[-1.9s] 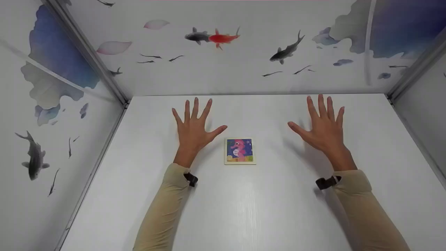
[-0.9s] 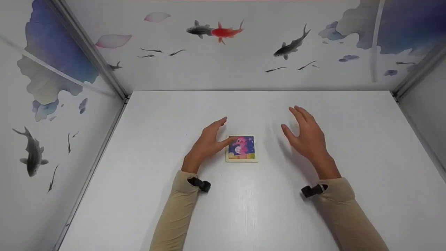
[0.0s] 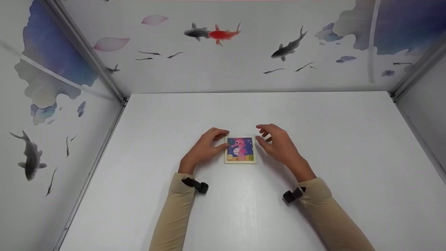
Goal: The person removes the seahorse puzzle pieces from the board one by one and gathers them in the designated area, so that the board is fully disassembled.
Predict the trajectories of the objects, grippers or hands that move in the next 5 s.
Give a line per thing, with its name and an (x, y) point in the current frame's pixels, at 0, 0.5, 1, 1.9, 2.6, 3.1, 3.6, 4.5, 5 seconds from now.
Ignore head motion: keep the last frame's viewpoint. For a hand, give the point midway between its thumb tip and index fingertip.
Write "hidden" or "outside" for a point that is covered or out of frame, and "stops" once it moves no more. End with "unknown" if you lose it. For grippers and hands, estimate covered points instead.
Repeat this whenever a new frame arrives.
right hand: (259, 134) (244, 139) (237, 141) stops

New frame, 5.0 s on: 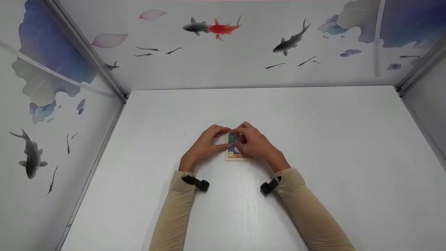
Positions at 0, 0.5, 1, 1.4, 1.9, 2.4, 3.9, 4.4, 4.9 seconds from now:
teal-blue corner puzzle piece: (233, 137) (234, 138) (248, 132) (264, 133) (263, 135) (263, 135) hidden hidden hidden
right hand: (236, 138) (237, 138) (252, 135) (268, 135) (267, 137) (266, 137) (245, 139) stops

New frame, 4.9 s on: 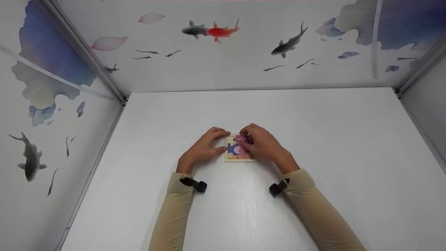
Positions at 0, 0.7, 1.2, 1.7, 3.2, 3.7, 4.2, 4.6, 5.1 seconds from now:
pink seahorse head puzzle piece: (240, 139) (240, 139) (236, 141) (237, 142) (274, 138) (272, 137) hidden hidden hidden
right hand: (243, 140) (244, 141) (240, 144) (239, 144) (276, 139) (274, 138) (268, 137) (256, 142) (255, 142)

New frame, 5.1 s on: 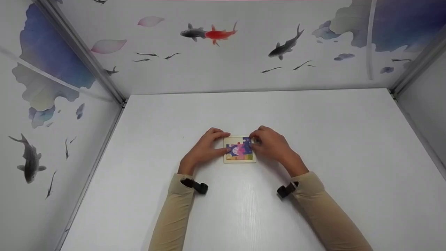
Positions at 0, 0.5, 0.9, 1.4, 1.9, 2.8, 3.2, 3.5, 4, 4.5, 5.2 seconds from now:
dark blue dotted corner puzzle piece: (247, 141) (247, 140) (246, 140) (246, 140) (249, 139) (281, 135) stops
right hand: (253, 143) (253, 143) (251, 142) (250, 140) (252, 140) (286, 137) (287, 138) (287, 138) (286, 137) (268, 135) (237, 146)

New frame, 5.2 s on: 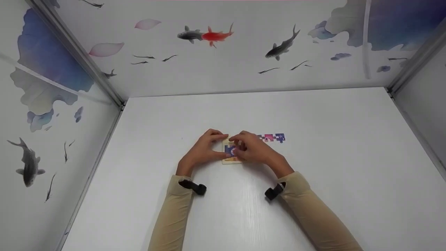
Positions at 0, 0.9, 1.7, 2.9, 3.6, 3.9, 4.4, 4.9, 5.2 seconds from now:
blue and white edge puzzle piece: (229, 149) (229, 150) (229, 150) (233, 146) (257, 147) stops
right hand: (235, 147) (232, 149) (232, 150) (237, 146) (260, 149) (262, 150) (263, 150) (262, 148) (260, 145)

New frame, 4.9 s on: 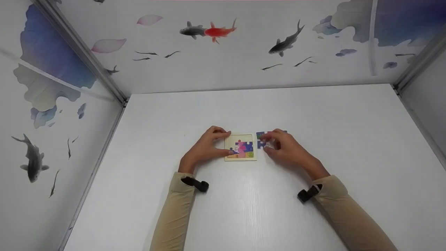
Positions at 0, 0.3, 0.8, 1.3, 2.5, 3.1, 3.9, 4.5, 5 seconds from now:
pink seahorse belly puzzle piece: (240, 147) (240, 147) (240, 147) (240, 146) (247, 146) (270, 142) (272, 144) (271, 144) hidden
right hand: (265, 145) (263, 143) (243, 147) (241, 146) (247, 146) (271, 143) (275, 146) (275, 145) (257, 148)

